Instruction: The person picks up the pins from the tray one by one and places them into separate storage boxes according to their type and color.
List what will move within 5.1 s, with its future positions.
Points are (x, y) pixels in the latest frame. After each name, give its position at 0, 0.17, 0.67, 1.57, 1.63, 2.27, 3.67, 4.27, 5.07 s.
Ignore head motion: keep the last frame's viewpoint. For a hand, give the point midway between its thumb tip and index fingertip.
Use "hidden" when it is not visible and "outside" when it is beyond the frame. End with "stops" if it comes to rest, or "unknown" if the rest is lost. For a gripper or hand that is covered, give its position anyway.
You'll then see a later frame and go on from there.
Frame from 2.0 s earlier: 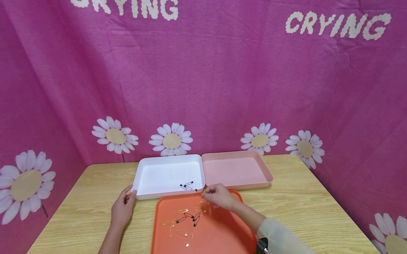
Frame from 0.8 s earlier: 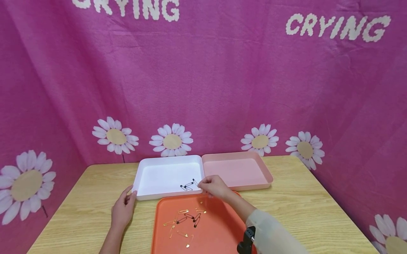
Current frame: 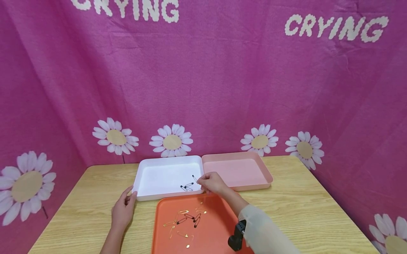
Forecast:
black safety pin: (195, 179) (193, 177) (193, 176) (190, 187) stops
right hand: (201, 180) (199, 180) (198, 178) (198, 176) (198, 176) (200, 180) (205, 213) (201, 214) (199, 211)

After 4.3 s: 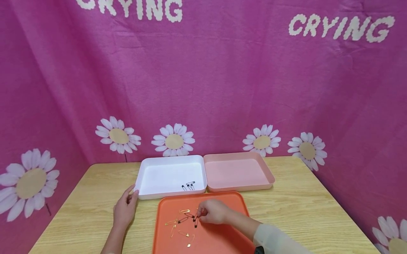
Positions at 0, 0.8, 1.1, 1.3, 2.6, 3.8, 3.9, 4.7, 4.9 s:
black safety pin: (196, 217) (195, 216) (194, 215) (194, 214) (198, 203) (202, 184) (202, 183) (200, 177) (199, 176)
right hand: (202, 214) (201, 210) (201, 211) (201, 211) (204, 203) (207, 186) (207, 185) (205, 180) (204, 178)

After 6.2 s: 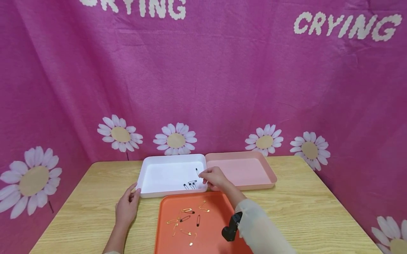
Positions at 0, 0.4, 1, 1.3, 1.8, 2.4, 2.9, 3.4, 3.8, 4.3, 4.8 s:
right hand: (202, 174) (201, 174) (202, 173) (204, 175) (206, 179) (207, 187) (207, 193) (206, 207) (203, 213) (205, 215) (208, 219)

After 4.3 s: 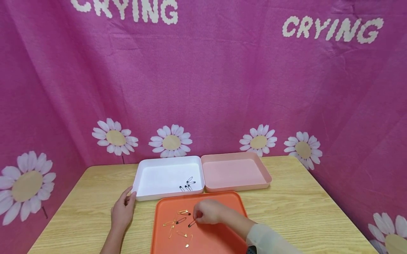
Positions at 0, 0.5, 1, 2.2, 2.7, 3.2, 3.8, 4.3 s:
black safety pin: (193, 223) (193, 225) (195, 221) (199, 200) (199, 190) (196, 187) (195, 182) (195, 179)
right hand: (200, 215) (203, 219) (205, 218) (208, 199) (208, 192) (205, 188) (204, 184) (203, 181)

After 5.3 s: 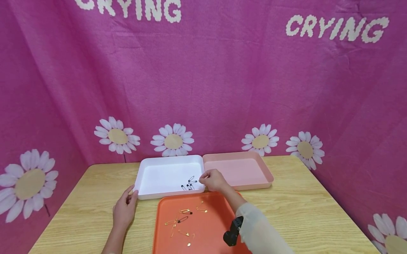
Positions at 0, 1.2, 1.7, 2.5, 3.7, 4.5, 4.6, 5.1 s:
black safety pin: (188, 213) (188, 213) (188, 213) (187, 213) (192, 212) (195, 207) (195, 206) (197, 195)
right hand: (203, 179) (198, 200) (197, 208) (195, 209) (201, 209) (203, 205) (204, 203) (203, 196)

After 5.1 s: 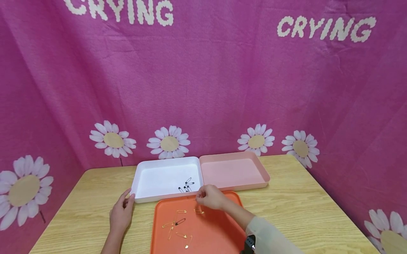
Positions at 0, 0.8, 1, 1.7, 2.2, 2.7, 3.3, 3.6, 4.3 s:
black safety pin: (193, 196) (193, 187) (193, 186) (190, 182) (189, 180) hidden hidden hidden (193, 189)
right hand: (200, 197) (200, 187) (200, 186) (198, 181) (197, 180) (195, 176) (194, 181) (193, 185) (188, 202)

